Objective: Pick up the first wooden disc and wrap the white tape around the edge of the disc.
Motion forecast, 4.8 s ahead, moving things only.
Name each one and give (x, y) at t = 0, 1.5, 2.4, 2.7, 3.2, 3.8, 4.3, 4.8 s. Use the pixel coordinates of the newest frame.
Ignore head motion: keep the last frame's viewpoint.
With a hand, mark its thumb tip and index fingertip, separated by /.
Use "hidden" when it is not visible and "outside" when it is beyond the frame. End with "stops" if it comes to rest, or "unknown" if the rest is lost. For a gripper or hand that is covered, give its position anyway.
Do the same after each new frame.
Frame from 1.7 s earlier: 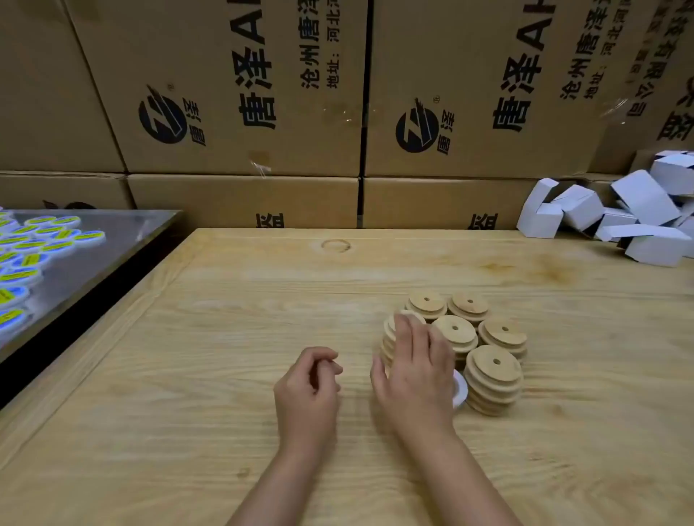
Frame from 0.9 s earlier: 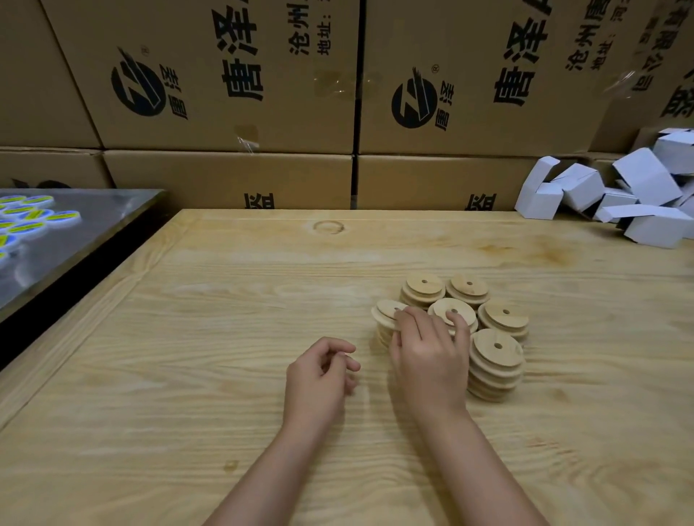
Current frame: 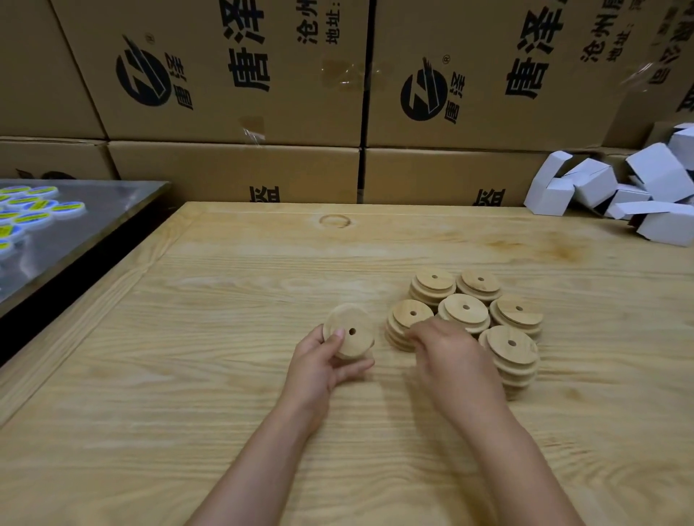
wooden disc with center hole: (349, 332) (366, 350) (367, 345) (368, 348) (365, 346) (363, 342) (360, 338) (360, 337)
white tape ring: hidden (367, 353) (368, 349) (369, 352) (369, 350) (366, 344) (361, 340) (361, 337)
left hand: (344, 329)/(356, 331) (356, 327)/(360, 320) (363, 330)/(352, 334) (353, 334)/(349, 339) (343, 330)/(343, 336) (343, 326)/(341, 334) stops
right hand: (425, 354)/(406, 339) (382, 333)/(382, 334) (386, 333)/(386, 331) (383, 333)/(382, 331) stops

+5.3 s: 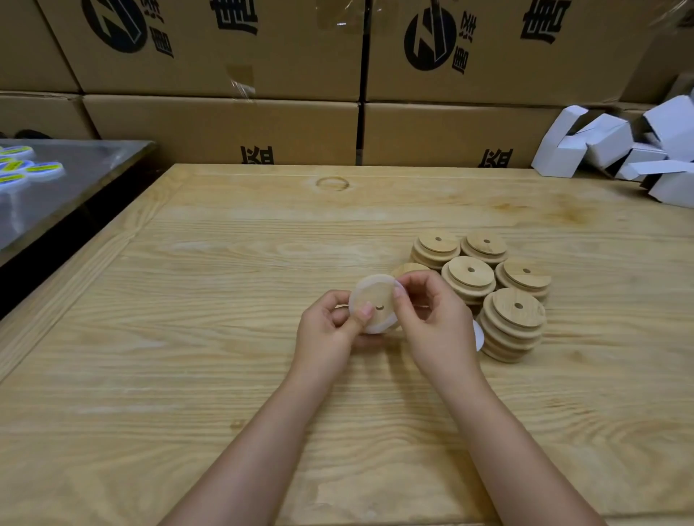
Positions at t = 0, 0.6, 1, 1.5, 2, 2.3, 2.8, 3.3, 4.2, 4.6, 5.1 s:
wooden disc with center hole: (377, 304) (368, 298) (373, 324) (363, 310) (363, 310) (361, 309) (358, 307) (357, 299) (367, 316) (355, 302) (360, 303)
white tape ring: (376, 304) (369, 298) (373, 325) (365, 311) (365, 312) (364, 311) (361, 309) (357, 301) (368, 317) (355, 305) (360, 305)
left hand: (372, 305)/(367, 302) (359, 297)/(357, 296) (378, 303)/(378, 304) (367, 297)/(369, 290) (365, 296)/(365, 290) (364, 294)/(362, 289) (356, 291)/(360, 287) (353, 290)/(352, 278) (383, 307)/(374, 300) (360, 295)/(357, 286) (362, 300)/(358, 285)
right hand: (393, 286)/(393, 286) (394, 288)/(393, 288) (385, 294)/(383, 294) (385, 295)/(382, 294) (384, 294)/(383, 295) (379, 294)/(381, 293) (385, 294)/(381, 295) (376, 298)/(380, 294) (384, 295)/(380, 292) (376, 298)/(378, 296) (387, 295)/(384, 295)

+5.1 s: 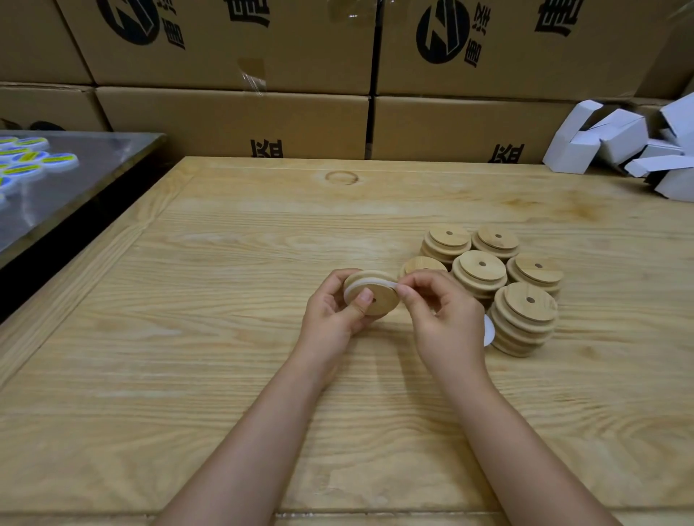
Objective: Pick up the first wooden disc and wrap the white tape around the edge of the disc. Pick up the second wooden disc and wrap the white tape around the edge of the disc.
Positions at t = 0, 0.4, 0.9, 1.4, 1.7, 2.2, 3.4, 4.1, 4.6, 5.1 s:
wooden disc with center hole: (372, 295) (372, 301) (356, 309) (352, 316) (351, 316) (353, 317) (327, 286) (246, 286) stops
white tape ring: (372, 297) (373, 302) (358, 311) (352, 318) (351, 318) (353, 317) (327, 288) (247, 288) stops
wooden disc with center hole: (424, 271) (424, 271) (424, 271) (424, 271) (424, 271) (424, 271) (424, 271) (424, 271) (422, 275) (411, 277)
left hand: (374, 292)/(370, 277) (372, 285)/(376, 281) (359, 293)/(378, 294) (362, 304)/(380, 305) (361, 305)/(378, 307) (363, 307)/(376, 275) (351, 297)/(312, 249) (270, 284)/(221, 257) (274, 261)/(280, 250) (334, 279)/(343, 279)
right hand: (398, 287)/(396, 287) (405, 285)/(392, 280) (400, 299)/(389, 294) (395, 307)/(381, 301) (389, 306)/(380, 305) (389, 299)/(382, 302) (380, 308)/(374, 285) (376, 317)/(372, 300) (413, 314)/(422, 275) (422, 290)/(414, 271)

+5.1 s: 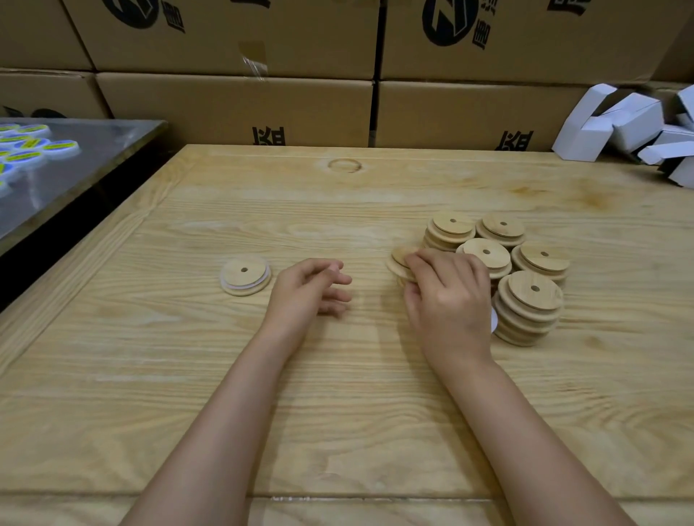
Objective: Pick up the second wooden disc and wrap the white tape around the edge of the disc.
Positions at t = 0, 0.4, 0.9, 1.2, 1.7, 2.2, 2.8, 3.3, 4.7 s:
wooden disc with center hole: (412, 264) (369, 282) (369, 283) (371, 285) (371, 286) (372, 287) (383, 292) (381, 292) (377, 291)
white tape ring: hidden hidden (455, 314) (453, 311) (449, 297) (448, 266) (382, 295) (381, 288) (378, 288)
left hand: (334, 266)/(344, 266) (358, 275)/(372, 282) (359, 284)/(370, 275) (360, 284)/(371, 277) (362, 285)/(371, 277) (362, 287)/(372, 278) (382, 296)/(387, 262) (370, 275)/(362, 280) (356, 272)/(353, 279)
right hand: (424, 278)/(415, 258) (372, 299)/(369, 281) (464, 294)/(460, 286) (476, 301)/(461, 288) (474, 286)/(462, 277) (462, 266)/(461, 265) (392, 276)/(392, 272) (394, 274)/(396, 269) (401, 271)/(401, 271)

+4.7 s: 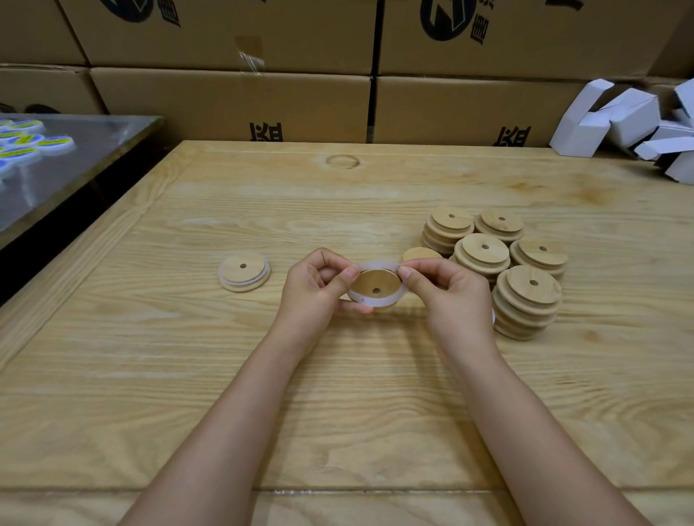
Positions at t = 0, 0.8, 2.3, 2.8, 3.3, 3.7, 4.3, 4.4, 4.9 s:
wooden disc with center hole: (376, 286) (377, 285) (381, 294) (378, 281) (383, 272) (387, 272) (379, 273) (380, 273) (380, 281)
left hand: (355, 268)/(353, 274) (359, 269)/(355, 274) (365, 273)/(365, 274) (358, 265)/(354, 266) (354, 263)/(353, 269) (364, 267)/(360, 250) (359, 275)/(364, 262) (359, 275)/(364, 262) (366, 281)/(370, 268)
right hand: (400, 266)/(401, 266) (397, 269)/(398, 270) (401, 271)/(402, 271) (393, 271)/(400, 270) (395, 270)/(405, 251) (401, 266)/(414, 250) (406, 262)/(404, 263) stops

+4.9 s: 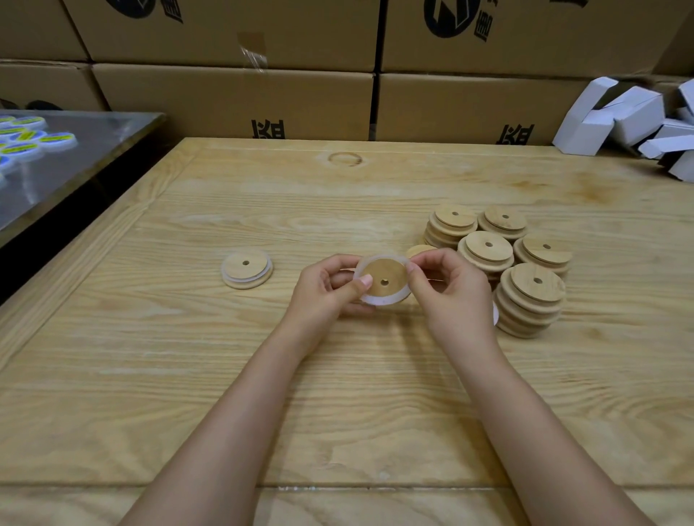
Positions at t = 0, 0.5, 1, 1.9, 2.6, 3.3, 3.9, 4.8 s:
wooden disc with center hole: (384, 279) (375, 279) (369, 273) (367, 270) (374, 286) (371, 280) (372, 276) (367, 276)
white tape ring: (383, 280) (376, 281) (370, 273) (371, 270) (374, 287) (373, 282) stops
left hand: (369, 279)/(374, 266) (369, 267)/(370, 260) (362, 261)/(363, 253) (360, 262)/(354, 254) (383, 284)/(376, 271) (373, 279)/(371, 262) (373, 280)/(365, 255) (366, 268)/(371, 248)
right hand: (406, 262)/(407, 262) (395, 266)/(399, 268) (392, 266)/(395, 269) (398, 268)/(399, 271) (393, 267)/(398, 265) (396, 271)/(397, 270) (400, 269)/(397, 266) (399, 268)/(389, 258)

